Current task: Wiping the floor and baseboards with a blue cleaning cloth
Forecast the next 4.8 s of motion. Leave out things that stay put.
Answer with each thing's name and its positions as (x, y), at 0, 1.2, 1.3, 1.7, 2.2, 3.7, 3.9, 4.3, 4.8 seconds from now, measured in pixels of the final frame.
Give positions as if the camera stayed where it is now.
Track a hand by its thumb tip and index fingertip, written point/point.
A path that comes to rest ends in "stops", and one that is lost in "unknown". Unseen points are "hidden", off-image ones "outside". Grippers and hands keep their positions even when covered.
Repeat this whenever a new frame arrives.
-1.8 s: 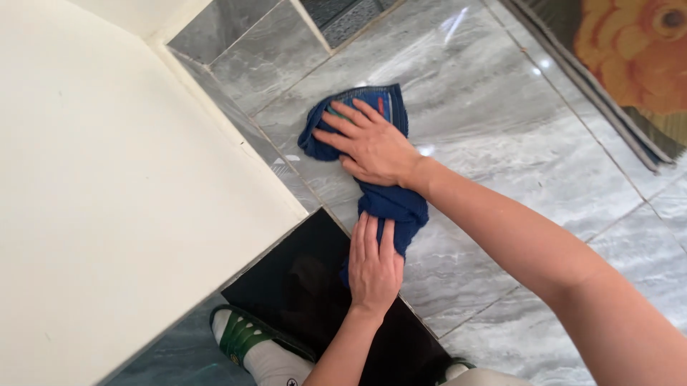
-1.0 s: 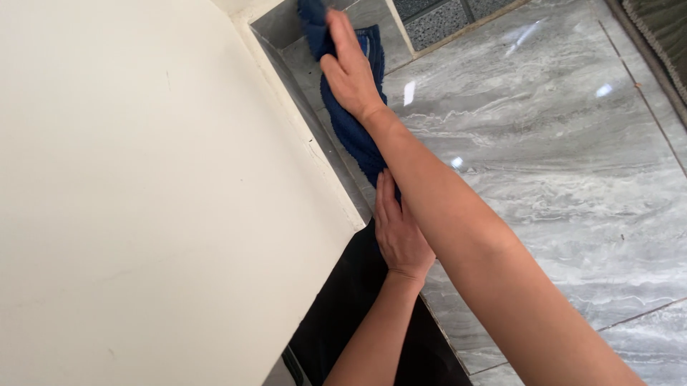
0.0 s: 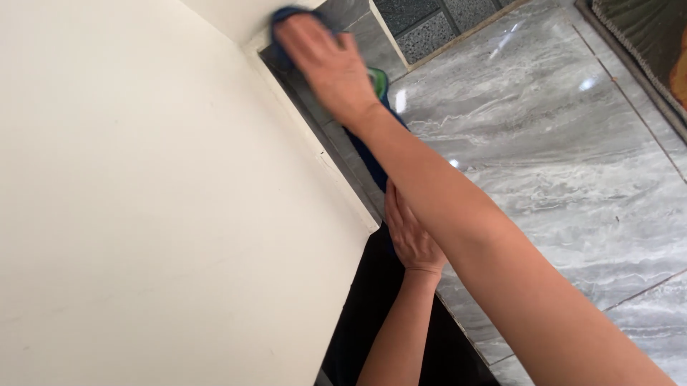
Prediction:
blue cleaning cloth: (367, 134) (405, 162) (416, 174) (485, 179) (492, 172) hidden hidden (395, 90) (411, 149)
left hand: (449, 202)/(416, 176) (452, 207)/(432, 184) (450, 209)/(435, 188) (416, 203)/(422, 192) (400, 194)/(411, 179) (457, 204)/(427, 168) (455, 207)/(430, 170) (453, 209)/(436, 173) (459, 206)/(439, 172)
right hand: (325, 67)/(289, 25) (415, 209)/(375, 205) (444, 221)/(408, 219) (552, 159)/(571, 155) (457, 210)/(472, 217) unknown

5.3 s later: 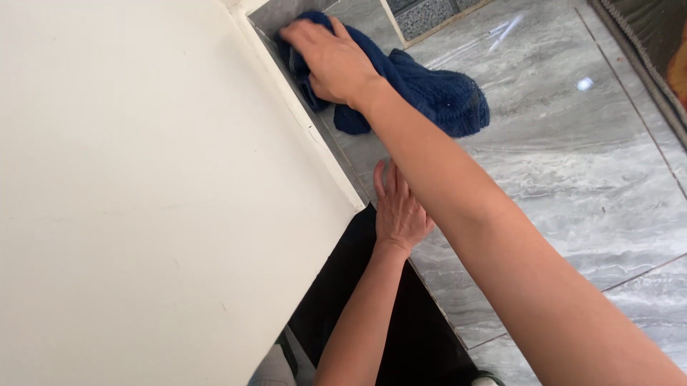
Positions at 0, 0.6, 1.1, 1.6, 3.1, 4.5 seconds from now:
blue cleaning cloth: (395, 84) (404, 97) (399, 89) (402, 94) (449, 153) hidden
left hand: (443, 193)/(427, 158) (447, 203)/(439, 168) (448, 200)/(441, 166) (448, 196)/(430, 153) (441, 248)/(426, 213) (443, 245)/(427, 207)
right hand: (315, 70)/(286, 33) (309, 53)/(286, 20) (298, 59)/(289, 39) (381, 4)/(382, 4) (361, 181)/(329, 164) unknown

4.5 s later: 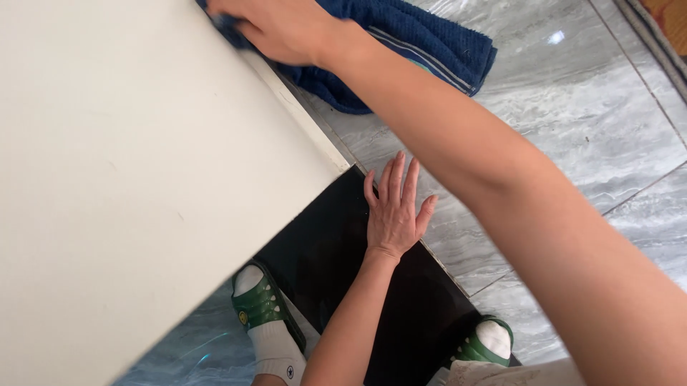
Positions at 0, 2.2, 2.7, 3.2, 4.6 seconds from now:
blue cleaning cloth: hidden (464, 66) (437, 56) (467, 14) (421, 125)
left hand: (434, 196)/(412, 160) (422, 196)/(402, 171) (424, 198)/(403, 166) (428, 197)/(409, 164) (420, 199)/(388, 166)

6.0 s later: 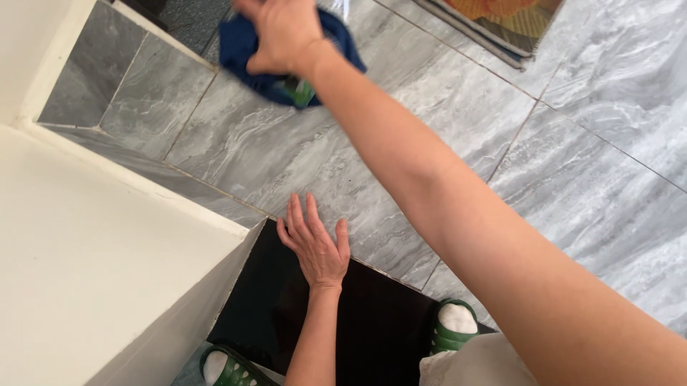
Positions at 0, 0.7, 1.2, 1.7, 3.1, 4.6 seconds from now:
blue cleaning cloth: hidden (512, 152) outside (528, 265) (436, 383) hidden
left hand: (343, 218)/(308, 196) (342, 222)/(316, 205) (420, 235)/(397, 211) (409, 250)/(387, 230) outside unknown

